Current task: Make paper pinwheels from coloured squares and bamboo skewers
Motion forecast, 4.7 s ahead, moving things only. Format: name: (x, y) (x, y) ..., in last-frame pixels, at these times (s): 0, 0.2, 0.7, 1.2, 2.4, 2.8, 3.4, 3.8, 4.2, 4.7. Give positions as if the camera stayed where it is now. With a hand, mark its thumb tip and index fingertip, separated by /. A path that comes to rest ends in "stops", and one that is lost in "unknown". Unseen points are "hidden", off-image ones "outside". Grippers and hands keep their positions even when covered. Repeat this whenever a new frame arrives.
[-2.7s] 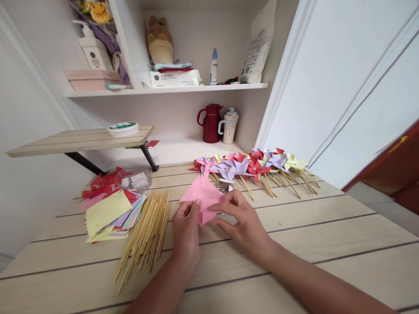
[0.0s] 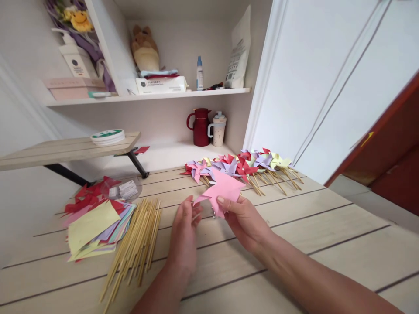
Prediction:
pink paper pinwheel: (221, 191) (219, 195) (214, 200) (208, 206) (201, 203) (195, 202) (195, 203) (199, 204) (200, 203) (189, 202)
left hand: (189, 201)/(195, 196) (215, 211)/(214, 200) (209, 209)/(207, 203) (203, 206)/(203, 204) (198, 204)/(200, 203) (192, 202)/(192, 200) (194, 202)/(193, 199) (197, 204)/(198, 204) (196, 206)/(197, 206) (186, 203)/(185, 202)
right hand: (216, 198)/(214, 197) (216, 200)/(213, 199) (210, 207)/(207, 204) (211, 202)/(207, 204) (209, 214)/(203, 213) (211, 211)/(201, 200) (215, 206)/(204, 204) (210, 213)/(205, 213) (211, 209)/(205, 210) (215, 205)/(204, 200)

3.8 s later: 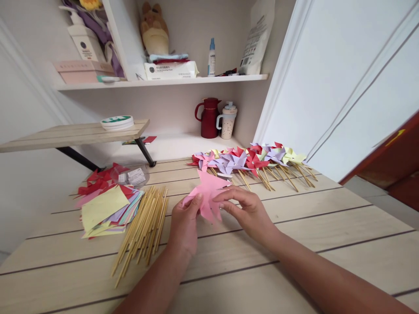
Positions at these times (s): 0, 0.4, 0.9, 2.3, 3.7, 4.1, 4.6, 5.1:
pink paper pinwheel: (208, 193) (208, 193) (197, 191) (207, 195) (210, 194) (214, 198) (215, 199) (202, 194)
left hand: (205, 193)/(206, 193) (204, 195)/(205, 196) (194, 192)/(192, 191) (203, 194)/(203, 194) (208, 196)/(207, 197) (213, 199)/(213, 198) (215, 199)/(214, 196) (200, 194)/(199, 190)
right hand: (219, 202)/(213, 202) (220, 199)/(213, 200) (224, 195)/(212, 189) (219, 202)/(210, 193) (216, 201)/(220, 208) (216, 201)/(226, 210) (214, 203)/(227, 213) (219, 199)/(224, 175)

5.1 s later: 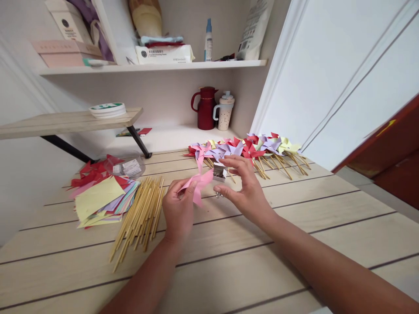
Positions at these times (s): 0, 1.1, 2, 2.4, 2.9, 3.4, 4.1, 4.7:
pink paper pinwheel: (198, 182) (203, 187) (213, 189) (217, 203) (217, 202) (219, 194) (214, 191) (206, 190)
left hand: (196, 182)/(195, 179) (196, 190)/(205, 185) (205, 195)/(216, 192) (213, 198)/(224, 196) (215, 197)/(222, 197) (215, 193)/(191, 166) (217, 188)/(217, 188) (203, 184)/(203, 184)
right hand: (214, 186)/(220, 162) (211, 198)/(206, 174) (216, 189)/(210, 175) (220, 188)/(214, 194) (220, 193)/(216, 201) (213, 202)/(206, 201) (212, 196)/(223, 201) (208, 196)/(212, 195)

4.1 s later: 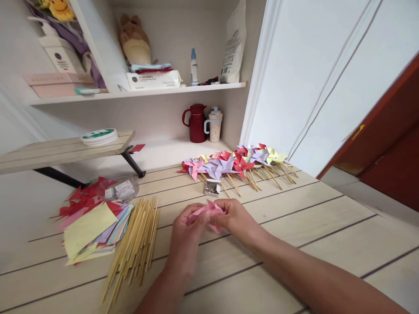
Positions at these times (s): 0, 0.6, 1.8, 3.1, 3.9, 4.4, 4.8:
pink paper pinwheel: (208, 214) (200, 212) (200, 212) (199, 229) (204, 219) (204, 216) (206, 215)
left hand: (210, 210)/(211, 209) (197, 206)/(198, 205) (198, 206)/(199, 206) (206, 215)/(202, 224) (200, 208)/(201, 208) (202, 208)/(202, 207) (201, 206)/(206, 213)
right hand: (206, 219)/(218, 224) (202, 220)/(207, 217) (204, 213)/(210, 221) (202, 234)/(205, 241) (205, 205)/(205, 209) (204, 210)/(210, 217) (205, 209)/(211, 216)

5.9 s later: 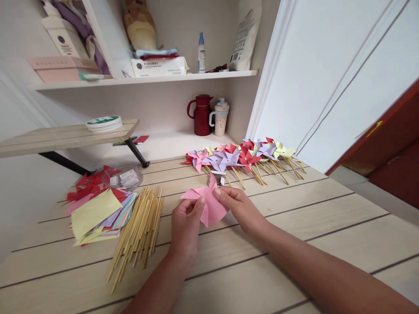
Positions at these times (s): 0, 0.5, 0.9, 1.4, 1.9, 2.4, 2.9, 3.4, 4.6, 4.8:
pink paper pinwheel: (208, 201) (209, 199) (207, 202) (207, 203) (211, 201) (210, 201) (195, 195) (192, 197) (203, 195) (204, 195)
left hand: (206, 197)/(206, 203) (206, 196)/(209, 204) (199, 192)/(211, 193) (204, 196)/(209, 199) (212, 198)/(213, 205) (210, 198)/(211, 197) (196, 193)/(197, 191) (195, 192)/(196, 191) (206, 197)/(207, 195) (207, 198)/(208, 197)
right hand: (214, 192)/(221, 206) (213, 195)/(221, 204) (211, 197)/(218, 204) (211, 198)/(219, 206) (213, 196)/(222, 203) (212, 197)/(221, 204) (216, 198)/(214, 176) (212, 206)/(201, 194) (210, 199)/(213, 203) (210, 199)/(213, 204)

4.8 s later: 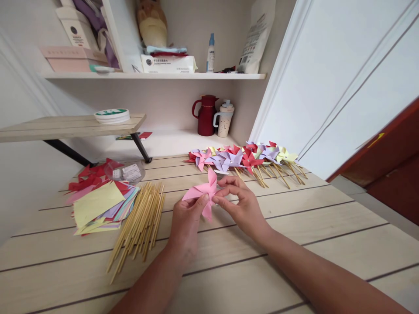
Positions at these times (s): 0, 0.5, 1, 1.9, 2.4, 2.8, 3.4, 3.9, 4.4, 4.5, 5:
pink paper pinwheel: (208, 192) (208, 193) (208, 194) (206, 198) (216, 223) (216, 223) (208, 198) (196, 194) (197, 194) (199, 194) (202, 194)
left hand: (211, 195)/(211, 194) (212, 193)/(212, 195) (211, 195)/(212, 195) (210, 201)/(209, 206) (215, 215)/(217, 222) (215, 217)/(219, 222) (209, 196)/(209, 197) (198, 189)/(200, 192) (200, 191)/(201, 193) (201, 192)/(203, 194) (203, 193)/(205, 200)
right hand: (214, 196)/(216, 201) (214, 197)/(216, 202) (213, 198)/(219, 205) (208, 202)/(211, 206) (211, 203)/(212, 208) (211, 201)/(212, 205) (222, 186)/(219, 182) (212, 203)/(202, 191) (210, 205)/(206, 202) (209, 206)/(203, 203) (210, 201)/(212, 209)

